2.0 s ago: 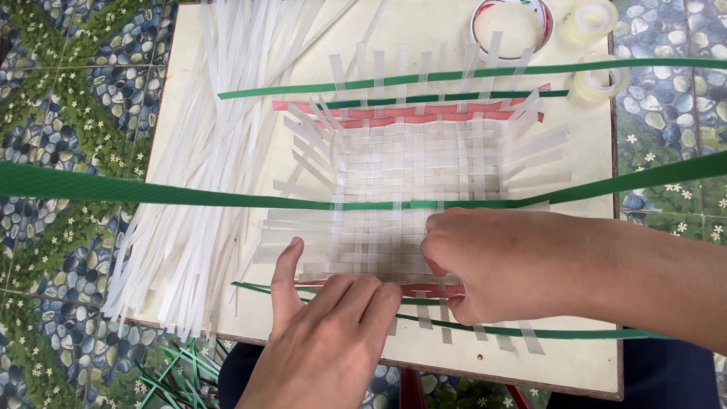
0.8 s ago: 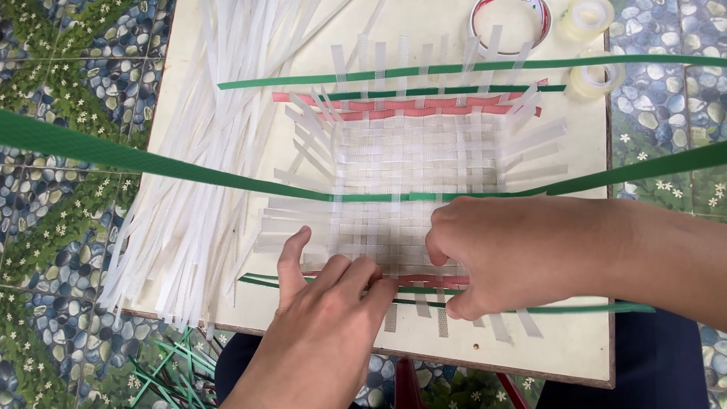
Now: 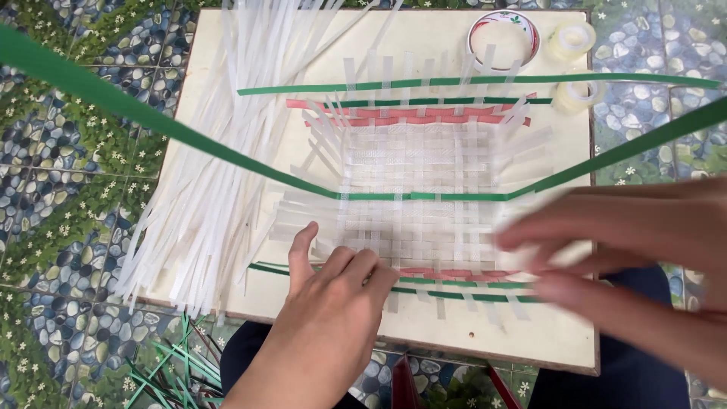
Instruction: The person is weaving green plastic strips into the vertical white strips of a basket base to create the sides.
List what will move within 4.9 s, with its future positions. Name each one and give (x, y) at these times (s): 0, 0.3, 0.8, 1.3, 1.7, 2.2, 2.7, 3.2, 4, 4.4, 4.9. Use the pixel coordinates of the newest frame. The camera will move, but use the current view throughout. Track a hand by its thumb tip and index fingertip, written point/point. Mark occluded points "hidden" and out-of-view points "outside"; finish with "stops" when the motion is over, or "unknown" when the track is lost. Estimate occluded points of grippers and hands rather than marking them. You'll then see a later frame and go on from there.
woven plastic strip basket: (423, 191) (424, 216) (413, 235) (420, 238) (426, 246) (424, 238) (420, 208) (416, 248) (418, 239) (416, 235) (424, 242)
green plastic weaving strip: (454, 295) (450, 302) (403, 308) (439, 319) (436, 326) (437, 320) (460, 290) (452, 334) (435, 313) (432, 305) (430, 314)
left hand: (349, 311)/(388, 286) (366, 312)/(391, 291) outside/(148, 383) (348, 319)/(332, 309) (350, 324)/(315, 307) (366, 343)/(327, 327) (403, 313)/(436, 303) (392, 337)/(427, 320) (337, 308)/(366, 295) (328, 298)/(367, 296) (325, 292)/(365, 294)
right hand: (550, 294)/(527, 261) (602, 337)/(599, 300) (486, 333)/(473, 317) (559, 336)/(577, 317) (570, 320)/(561, 321) (572, 311)/(566, 317) (538, 299)/(527, 286) (540, 358)/(543, 355) (567, 326)/(558, 319) (563, 313)/(553, 302) (558, 340)/(550, 327)

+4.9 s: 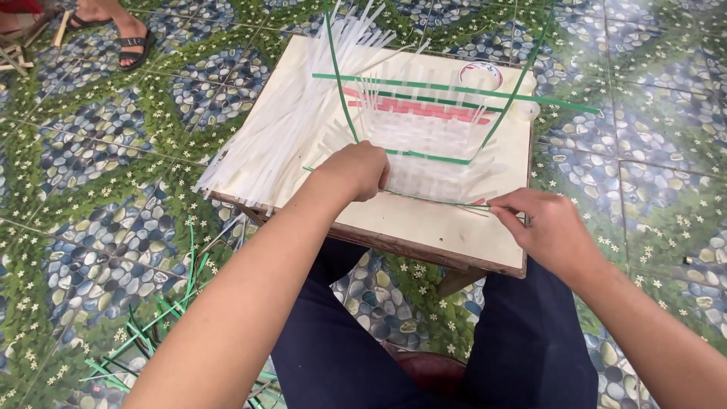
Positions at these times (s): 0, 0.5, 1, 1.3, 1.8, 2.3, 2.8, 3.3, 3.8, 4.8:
woven plastic strip basket: (423, 150) (422, 149) (419, 147) (421, 147) (420, 146) (420, 146) (421, 146) (419, 144) (420, 146) (420, 130)
left hand: (356, 181)/(379, 193) (355, 178)/(386, 178) (355, 141)/(376, 136) (376, 183)/(390, 188) (351, 195)/(375, 203) (370, 193)/(384, 195) (371, 194)/(385, 196) (372, 194)/(386, 195) (372, 194)/(386, 194) (351, 197)/(383, 197)
right hand: (494, 211)/(491, 207) (559, 181)/(545, 177) (522, 212)/(518, 199) (499, 222)/(494, 216) (492, 212)/(491, 211) (492, 206)/(488, 210) (487, 212)/(484, 212) (487, 209)/(485, 212) (485, 210)/(485, 212) (488, 201)/(485, 202)

